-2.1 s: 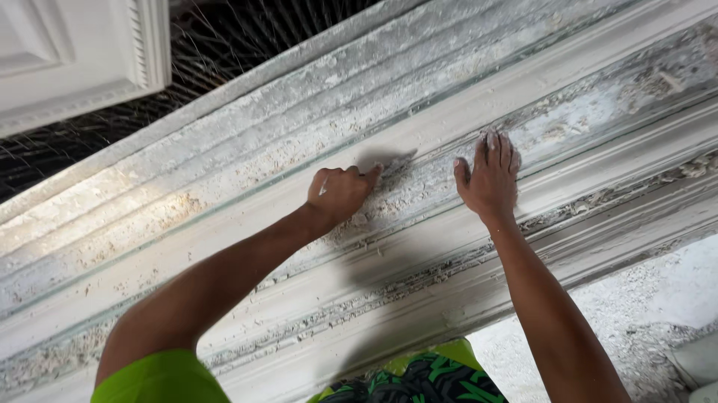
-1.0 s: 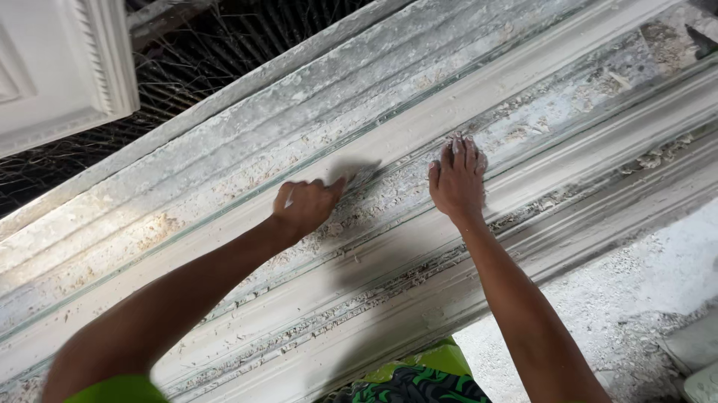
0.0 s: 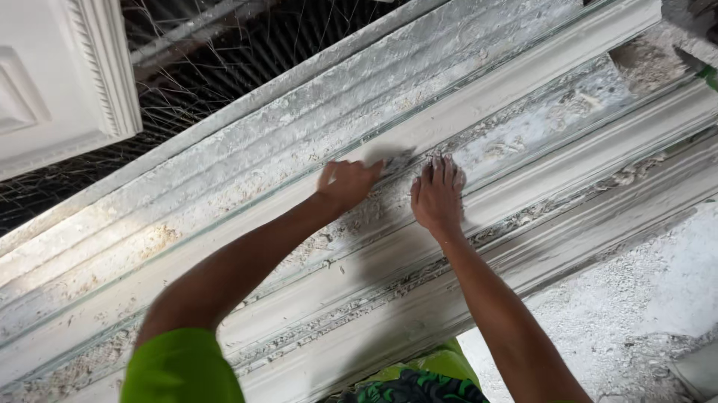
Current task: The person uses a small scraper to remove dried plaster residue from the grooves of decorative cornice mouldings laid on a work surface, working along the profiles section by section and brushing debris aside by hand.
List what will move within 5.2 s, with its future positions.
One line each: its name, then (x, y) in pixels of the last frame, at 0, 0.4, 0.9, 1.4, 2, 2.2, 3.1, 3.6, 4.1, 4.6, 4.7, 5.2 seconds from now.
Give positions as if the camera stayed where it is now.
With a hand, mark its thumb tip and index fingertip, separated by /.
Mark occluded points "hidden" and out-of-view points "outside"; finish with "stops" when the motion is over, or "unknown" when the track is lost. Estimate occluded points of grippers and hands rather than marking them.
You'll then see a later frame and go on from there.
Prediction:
small metal scraper: (384, 166) (369, 180) (327, 283) outside outside outside (44, 402) outside outside outside outside outside
left hand: (377, 179)/(388, 161) (365, 189)/(382, 165) (331, 284)/(315, 268) outside outside outside outside outside outside outside outside outside
right hand: (416, 180)/(428, 164) (411, 180)/(428, 160) (408, 177)/(410, 160) (282, 343)/(280, 341) outside outside outside/(49, 392) outside outside outside outside outside

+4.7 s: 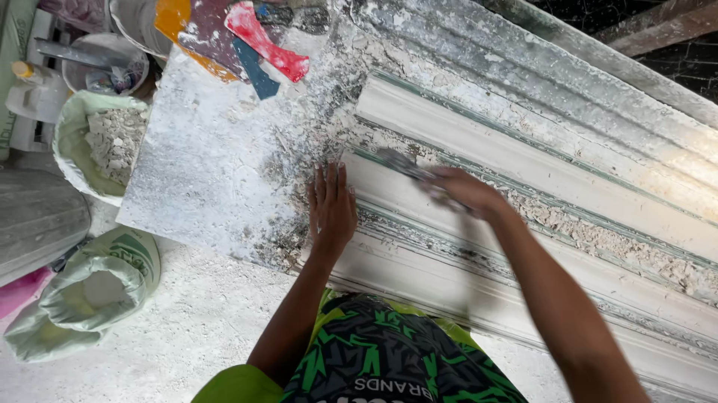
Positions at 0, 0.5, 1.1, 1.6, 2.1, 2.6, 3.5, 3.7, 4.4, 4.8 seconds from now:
small metal scraper: (415, 172) (324, 163) (410, 172) (466, 203) (499, 227) (529, 241) (585, 252) (529, 228) (586, 247) (615, 258)
left hand: (351, 188)/(339, 161) (328, 185)/(325, 166) (392, 177)/(408, 166) (453, 208)/(472, 206) (480, 225)/(487, 222) (522, 241)/(501, 242) (578, 258)/(574, 248) (510, 221)/(530, 228) (575, 254)/(581, 248) (613, 261)/(605, 253)
right hand: (422, 180)/(415, 182) (325, 174)/(321, 165) (541, 279)/(567, 274) (537, 281)/(562, 276) (536, 280)/(561, 275) (533, 278)/(559, 275) (521, 274)/(541, 267) (563, 295)/(586, 288) (619, 313)/(638, 309) (618, 311)/(640, 311)

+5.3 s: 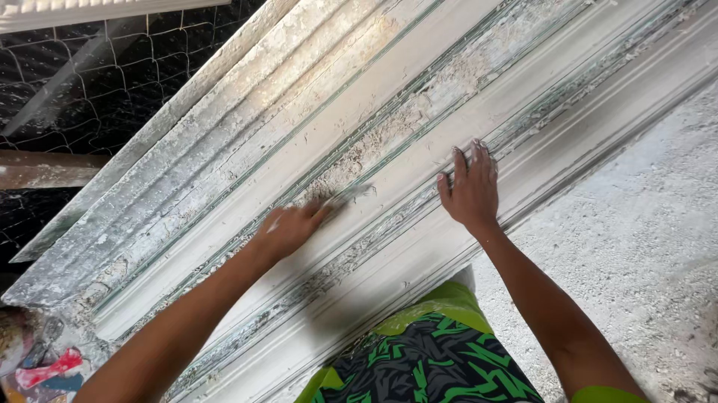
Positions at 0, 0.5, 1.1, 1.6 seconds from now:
small metal scraper: (334, 200) (525, 53) (475, 73) (440, 117)
left hand: (314, 219)/(335, 200) (514, 66)/(525, 57) (467, 86)/(463, 81) (427, 132)/(448, 110)
right hand: (442, 175)/(458, 149) (434, 192)/(442, 160) (591, 58)/(609, 29) (585, 63)/(608, 32)

